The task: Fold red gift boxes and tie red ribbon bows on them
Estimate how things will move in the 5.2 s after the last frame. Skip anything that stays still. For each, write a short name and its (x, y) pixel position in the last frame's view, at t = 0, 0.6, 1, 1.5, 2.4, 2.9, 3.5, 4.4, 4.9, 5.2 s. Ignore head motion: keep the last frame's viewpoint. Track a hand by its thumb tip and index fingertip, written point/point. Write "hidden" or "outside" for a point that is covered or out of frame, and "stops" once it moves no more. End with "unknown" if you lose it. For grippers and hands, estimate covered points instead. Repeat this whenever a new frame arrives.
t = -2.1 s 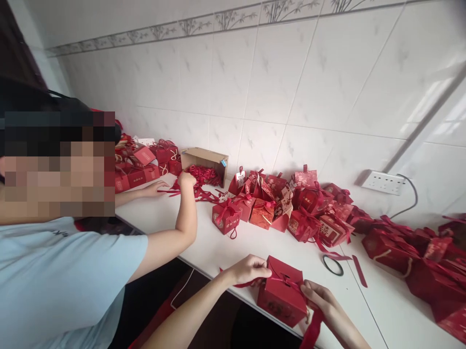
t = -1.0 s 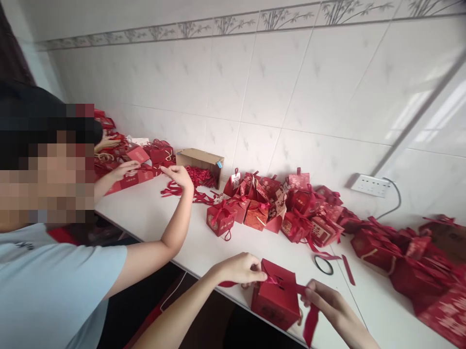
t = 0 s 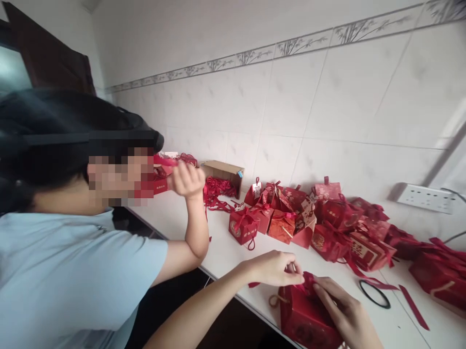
red gift box with ribbon bow and gold cord: (307, 314) (310, 305) (312, 308) (310, 305) (310, 310) (309, 311) (311, 310) (311, 310) (308, 306) (309, 313)
left hand: (304, 283)/(302, 278) (304, 283)/(290, 283) (319, 272)/(315, 276) (307, 267)/(306, 266) (312, 285)/(310, 279) (310, 279)/(309, 282) (306, 279)/(307, 280) (311, 284)/(303, 283) (301, 281)/(296, 287) (297, 286)/(292, 289)
right hand: (314, 286)/(309, 289) (317, 276)/(310, 273) (316, 283)/(317, 272) (318, 283)/(326, 280) (320, 285)/(323, 284) (320, 283)/(319, 286) (322, 297)/(316, 294) (339, 301)/(330, 302) (327, 298)/(341, 328) (316, 294)/(331, 322)

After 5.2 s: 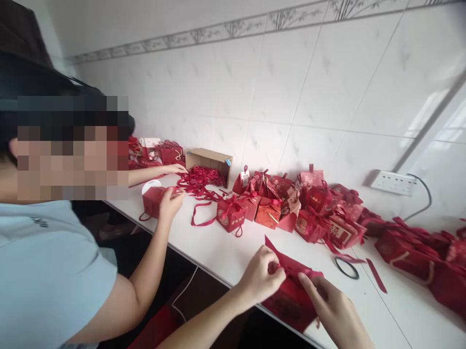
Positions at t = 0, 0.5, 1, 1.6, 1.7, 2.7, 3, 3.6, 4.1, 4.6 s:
red gift box with ribbon bow and gold cord: (291, 294) (286, 283) (289, 283) (290, 282) (290, 281) (293, 281) (294, 287) (296, 288) (296, 292) (296, 293)
left hand: (280, 270)/(276, 273) (276, 265)/(273, 269) (278, 259)/(267, 264) (284, 275)/(277, 260) (281, 270)/(274, 254) (288, 253)/(291, 262) (296, 265)/(295, 266) (301, 269)/(303, 272) (297, 272)/(299, 262) (288, 262)/(274, 272)
right hand: (298, 275)/(310, 300) (306, 274)/(311, 294) (316, 276)/(320, 296) (332, 280)/(316, 276) (333, 285)/(315, 278) (286, 283)/(287, 312) (313, 301)/(313, 309) (339, 322)/(322, 314) (330, 264)/(341, 299) (318, 280)/(324, 301)

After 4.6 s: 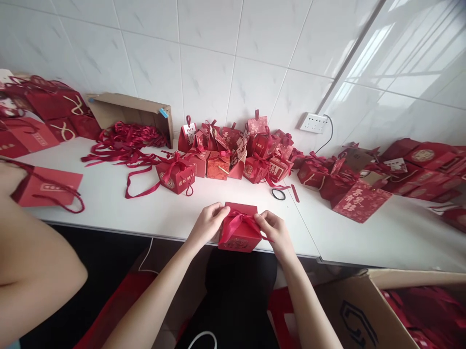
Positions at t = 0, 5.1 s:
left hand: (232, 208)/(221, 219) (253, 218)/(257, 216)
right hand: (255, 213)/(260, 225) (132, 281)/(135, 258)

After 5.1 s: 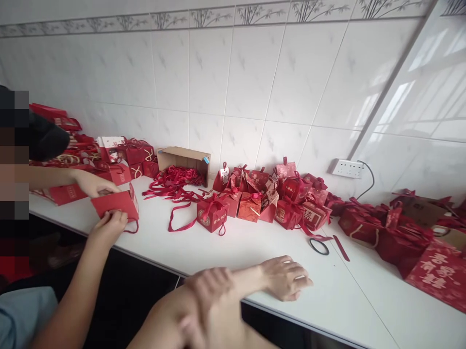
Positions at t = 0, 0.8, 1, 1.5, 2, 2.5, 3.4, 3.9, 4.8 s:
red gift box with ribbon bow and red cord: (212, 214) (213, 214) (218, 214) (286, 212) (284, 219) stops
left hand: (294, 273)/(298, 272) (214, 217)/(201, 200) (210, 217)/(204, 203) (278, 227)/(260, 199) (264, 211)/(258, 203) (270, 216)/(266, 218) (278, 232)/(271, 205) (279, 226)/(272, 208) (273, 216)/(272, 214)
right hand: (178, 322)/(180, 296) (262, 239)/(257, 239) (266, 237)/(262, 238) (300, 222)/(293, 213) (285, 222)/(287, 210) (287, 223)/(291, 207) unknown

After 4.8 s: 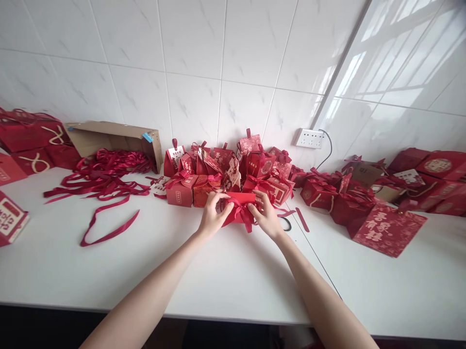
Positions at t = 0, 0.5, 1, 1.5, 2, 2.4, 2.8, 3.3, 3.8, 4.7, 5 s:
left hand: (231, 203)/(229, 199) (231, 208)/(229, 193) (238, 211)/(235, 213) (235, 206)/(233, 210) (228, 202)/(221, 207) (221, 196)/(218, 200) (232, 205)/(226, 214) (229, 206)/(226, 213) (228, 204)/(225, 213) (230, 207)/(226, 215) (230, 208)/(227, 216)
right hand: (249, 203)/(251, 192) (252, 202)/(251, 192) (243, 211)/(250, 188) (241, 209)/(240, 208) (243, 208)/(243, 206) (244, 207)/(242, 207) (243, 208)/(242, 208) (254, 204)/(255, 203) (252, 199)/(262, 216) (254, 204)/(257, 201) (259, 199)/(256, 203)

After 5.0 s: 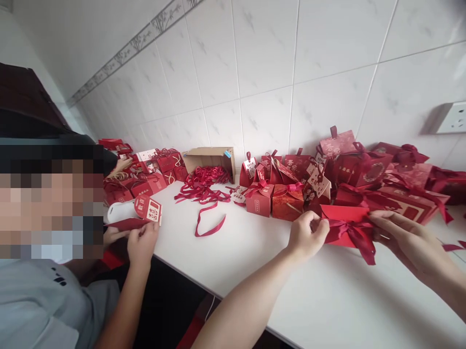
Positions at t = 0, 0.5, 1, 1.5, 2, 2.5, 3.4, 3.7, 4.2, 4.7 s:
red gift box with ribbon bow and red cord: (345, 227) (340, 222) (337, 224) (337, 227) (333, 221) (335, 221) (339, 219) (339, 219) (346, 216) (338, 217)
left hand: (325, 220)/(320, 229) (319, 215)/(315, 225) (321, 214)/(307, 223) (321, 217)/(311, 228) (316, 210)/(305, 222) (316, 211)/(305, 222) (348, 231)/(341, 230) (342, 225)/(332, 226) (344, 226)/(339, 228) (312, 203)/(305, 208)
right hand: (372, 214)/(368, 219) (367, 214)/(369, 218) (362, 214)/(362, 217) (357, 217)/(357, 221) (359, 214)/(358, 220) (334, 242)/(349, 199) (335, 236)/(354, 201) (335, 234)/(354, 201) (339, 230)/(368, 199) (337, 235)/(365, 201)

